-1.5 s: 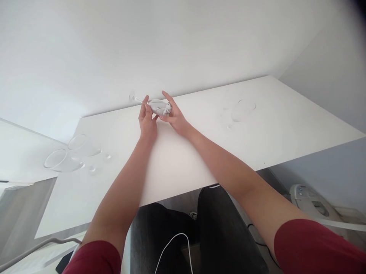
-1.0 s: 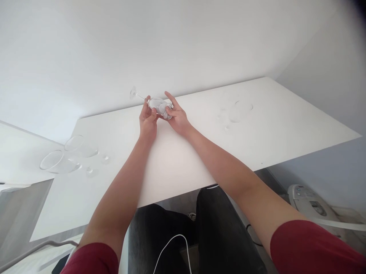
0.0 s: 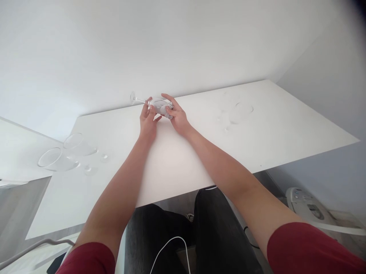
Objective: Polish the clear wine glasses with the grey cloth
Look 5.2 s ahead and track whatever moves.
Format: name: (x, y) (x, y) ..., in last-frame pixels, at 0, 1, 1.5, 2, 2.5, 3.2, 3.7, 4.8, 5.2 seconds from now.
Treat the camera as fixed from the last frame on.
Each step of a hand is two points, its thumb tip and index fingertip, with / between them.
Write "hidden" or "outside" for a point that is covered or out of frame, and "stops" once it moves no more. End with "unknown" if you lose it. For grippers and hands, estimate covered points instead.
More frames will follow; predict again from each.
grey cloth: (162, 107) (164, 106) (168, 109) (178, 111) (180, 96) (162, 114) (165, 109) (159, 114) (159, 113)
clear wine glass: (154, 104) (156, 104) (161, 110) (172, 116) (166, 110) (142, 112) (151, 108) (137, 111) (136, 111)
left hand: (153, 106)/(153, 98) (154, 107)/(156, 101) (163, 112)/(159, 102) (170, 113)/(171, 114) (170, 114)/(170, 110) (152, 103)/(145, 104) (162, 107)/(154, 102) (146, 104)/(139, 105) (142, 103)/(136, 103)
right hand: (164, 105)/(162, 95) (167, 101)/(166, 97) (175, 99)/(174, 99) (180, 97)/(182, 97) (190, 95)/(188, 100) (164, 105)/(163, 109) (174, 95)/(169, 102) (165, 103)/(165, 104) (167, 107)/(167, 106)

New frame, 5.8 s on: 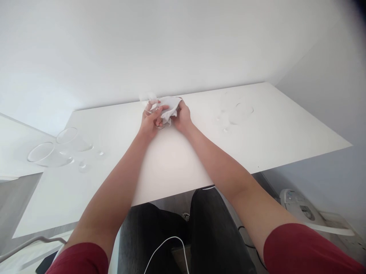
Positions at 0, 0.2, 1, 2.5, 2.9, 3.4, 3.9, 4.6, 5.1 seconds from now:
grey cloth: (169, 107) (166, 107) (165, 93) (168, 92) (168, 100) (168, 101) (171, 96) stops
clear wine glass: (152, 107) (153, 107) (160, 109) (162, 108) (163, 109) (164, 110) (165, 109) stops
left hand: (164, 107)/(159, 103) (164, 107)/(159, 102) (151, 98)/(167, 107) (156, 99)/(170, 116) (156, 99)/(169, 118) (158, 101)/(163, 121) (160, 100)/(165, 117) (171, 114)/(170, 119) (169, 109)/(167, 121)
right hand: (181, 93)/(173, 100) (174, 93)/(166, 102) (184, 89)/(171, 96) (174, 93)/(164, 99) (176, 92)/(166, 95) (171, 96)/(167, 98) (172, 93)/(162, 97) (165, 98)/(168, 92) (169, 96)/(162, 101)

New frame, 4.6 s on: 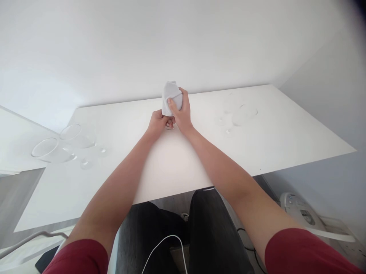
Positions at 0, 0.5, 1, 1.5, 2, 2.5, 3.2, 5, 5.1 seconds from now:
grey cloth: (172, 98) (173, 97) (176, 96) (179, 96) (172, 96) (174, 98) (166, 105) (160, 109) (158, 111)
clear wine glass: (170, 107) (171, 108) (172, 108) (174, 109) (169, 107) (171, 109) (163, 113) (157, 114) (155, 114)
left hand: (175, 113)/(173, 119) (173, 109)/(170, 120) (172, 107)/(171, 122) (173, 109)/(173, 122) (170, 106)/(169, 119) (173, 108)/(171, 122) (155, 99)/(158, 104) (150, 100)/(155, 109) (145, 99)/(154, 107)
right hand: (170, 97)/(172, 91) (173, 95)/(166, 100) unknown

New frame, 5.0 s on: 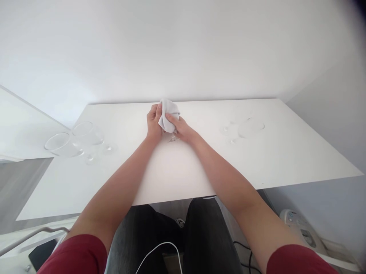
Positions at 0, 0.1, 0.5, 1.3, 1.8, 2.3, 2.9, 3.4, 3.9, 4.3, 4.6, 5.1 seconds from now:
grey cloth: (168, 114) (167, 116) (169, 115) (172, 113) (169, 119) (167, 124) (169, 125) (169, 124) (180, 115) (182, 112) (180, 114) (161, 129)
clear wine glass: (165, 119) (163, 118) (157, 114) (163, 113) (158, 111) (159, 108) (163, 109) (164, 109) (164, 108) (165, 107) (164, 109) (159, 108)
left hand: (160, 105)/(164, 113) (155, 103)/(162, 112) (145, 102)/(157, 107) (158, 103)/(162, 103) (146, 101)/(156, 103) (152, 103)/(155, 101) (158, 102)/(162, 103) (157, 104)/(160, 103) (159, 107)/(158, 108) (156, 105)/(159, 107) (161, 107)/(157, 109) (162, 108)/(156, 100)
right hand: (165, 112)/(162, 117) (162, 118)/(160, 119) unknown

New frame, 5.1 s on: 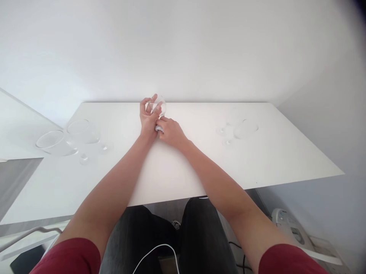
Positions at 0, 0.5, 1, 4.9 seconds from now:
grey cloth: (160, 129) hidden hidden (139, 161)
clear wine glass: (158, 108) (168, 113) (190, 112) (216, 118)
left hand: (161, 108)/(154, 100) (172, 115)/(165, 101) (173, 113)/(170, 104) (168, 109)/(158, 122)
right hand: (162, 131)/(155, 129) (159, 132)/(154, 119) (163, 133)/(161, 119) (137, 163)/(109, 156)

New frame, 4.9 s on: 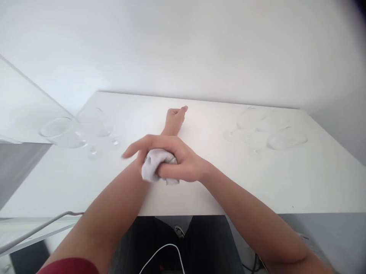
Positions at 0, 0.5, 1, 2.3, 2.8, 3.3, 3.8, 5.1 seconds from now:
grey cloth: (158, 166) (99, 137) (193, 109) (190, 111) (184, 104) (179, 115) (185, 110) (192, 107)
clear wine glass: (96, 124) (90, 122) (183, 80) (169, 101) (163, 103) (169, 104) (177, 100) (183, 100)
left hand: (189, 104)/(176, 118) (187, 104)/(173, 119) (180, 100)/(175, 118) (167, 94)/(167, 96) (156, 91)/(164, 93) (171, 93)/(173, 97) unknown
right hand: (155, 168)/(122, 156) (101, 142)/(84, 127) (192, 96)/(196, 95) (190, 110)/(197, 100) (181, 114)/(178, 98) (180, 124)/(172, 111) (184, 117)/(180, 107) (198, 104)/(195, 107)

